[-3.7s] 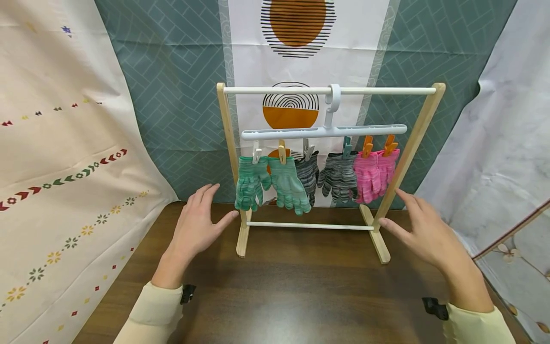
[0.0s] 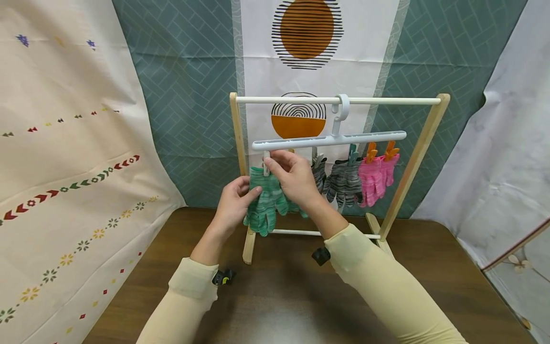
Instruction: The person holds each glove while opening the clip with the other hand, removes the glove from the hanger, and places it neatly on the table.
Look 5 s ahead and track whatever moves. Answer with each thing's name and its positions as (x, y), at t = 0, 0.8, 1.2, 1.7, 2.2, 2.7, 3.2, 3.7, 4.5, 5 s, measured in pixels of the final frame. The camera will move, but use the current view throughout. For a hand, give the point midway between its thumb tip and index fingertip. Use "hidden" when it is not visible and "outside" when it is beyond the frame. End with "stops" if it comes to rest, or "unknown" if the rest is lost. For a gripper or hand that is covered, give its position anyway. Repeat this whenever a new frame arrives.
green knit glove: (266, 201) (259, 203) (253, 206) (240, 208) (228, 208) (219, 208) (214, 209) (211, 209) (202, 211) (199, 215)
left hand: (258, 184) (252, 188) (247, 191) (231, 193) (218, 192) (209, 192) (204, 193) (200, 192) (193, 194) (191, 197)
right hand: (264, 157) (264, 158) (263, 158) (263, 158) (260, 158) (261, 158) (262, 161) (265, 165) (273, 184) (282, 195)

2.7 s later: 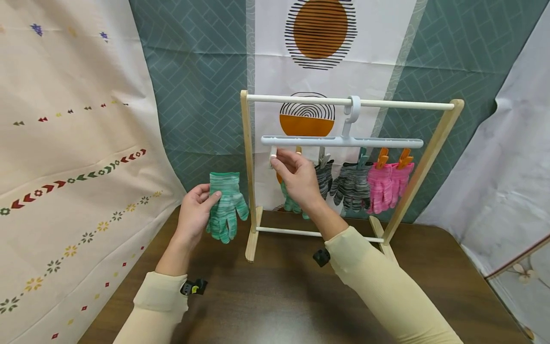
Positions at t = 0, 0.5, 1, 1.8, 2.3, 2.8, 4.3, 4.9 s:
green knit glove: (226, 205) (221, 207) (218, 207) (210, 208) (207, 212) (203, 218) (191, 235) (191, 238)
left hand: (216, 190) (210, 190) (207, 189) (200, 191) (197, 194) (194, 200) (183, 221) (181, 224)
right hand: (271, 156) (272, 159) (274, 164) (281, 184) (290, 195) (298, 206) (313, 216) (321, 209)

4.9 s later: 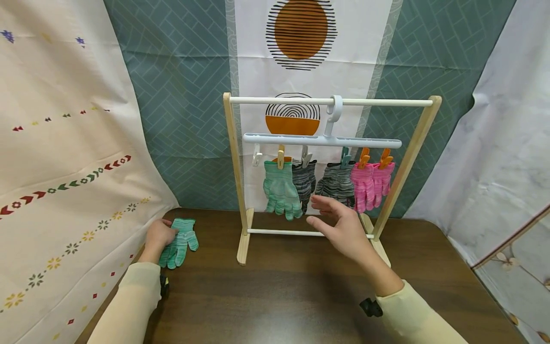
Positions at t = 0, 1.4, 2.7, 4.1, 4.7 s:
green knit glove: (282, 190) (282, 190) (282, 190) (277, 195) (278, 202)
left hand: (170, 229) (187, 204) (230, 203) (263, 181) (269, 187)
right hand: (308, 208) (303, 186) (281, 161) (277, 157) (278, 156)

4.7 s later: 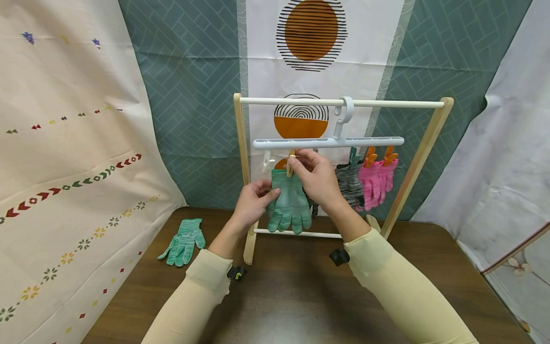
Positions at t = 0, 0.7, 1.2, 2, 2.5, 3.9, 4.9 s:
green knit glove: (289, 202) (288, 203) (286, 204) (273, 217) (251, 221) (226, 224) (228, 232)
left hand: (277, 187) (275, 188) (274, 189) (261, 203) (238, 206) (216, 209) (219, 217)

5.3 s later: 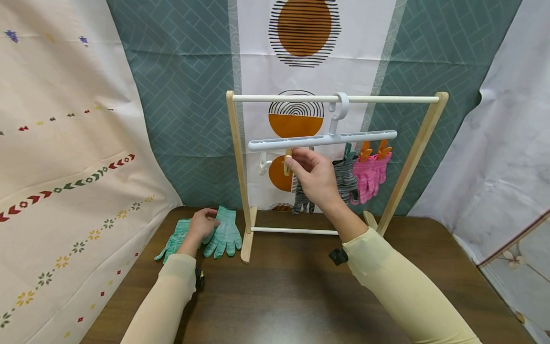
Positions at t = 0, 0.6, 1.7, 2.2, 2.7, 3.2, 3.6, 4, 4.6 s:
left hand: (215, 217) (212, 218) (207, 212) (206, 210) (212, 205) (226, 203) (242, 200) (265, 193) (295, 182)
right hand: (284, 157) (286, 158) (297, 173) (309, 182) (323, 190) (331, 196) (337, 200) (340, 202) (341, 192)

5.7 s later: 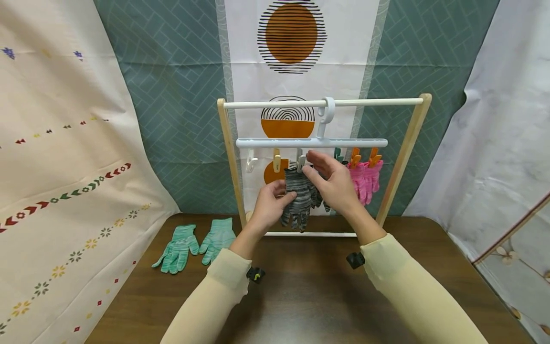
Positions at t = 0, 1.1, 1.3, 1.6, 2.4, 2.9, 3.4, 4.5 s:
gray-black striped glove: (297, 198) (296, 201) (295, 201) (294, 200) (300, 198) (299, 198) (297, 200) (283, 212)
pale blue clip hanger: (317, 142) (319, 144) (320, 145) (322, 146) (335, 144) (336, 143) stops
left hand: (293, 188) (290, 190) (289, 190) (288, 188) (293, 185) (291, 186) (290, 187) (276, 200)
right hand: (305, 161) (295, 158) (292, 157) (291, 155) (305, 151) stops

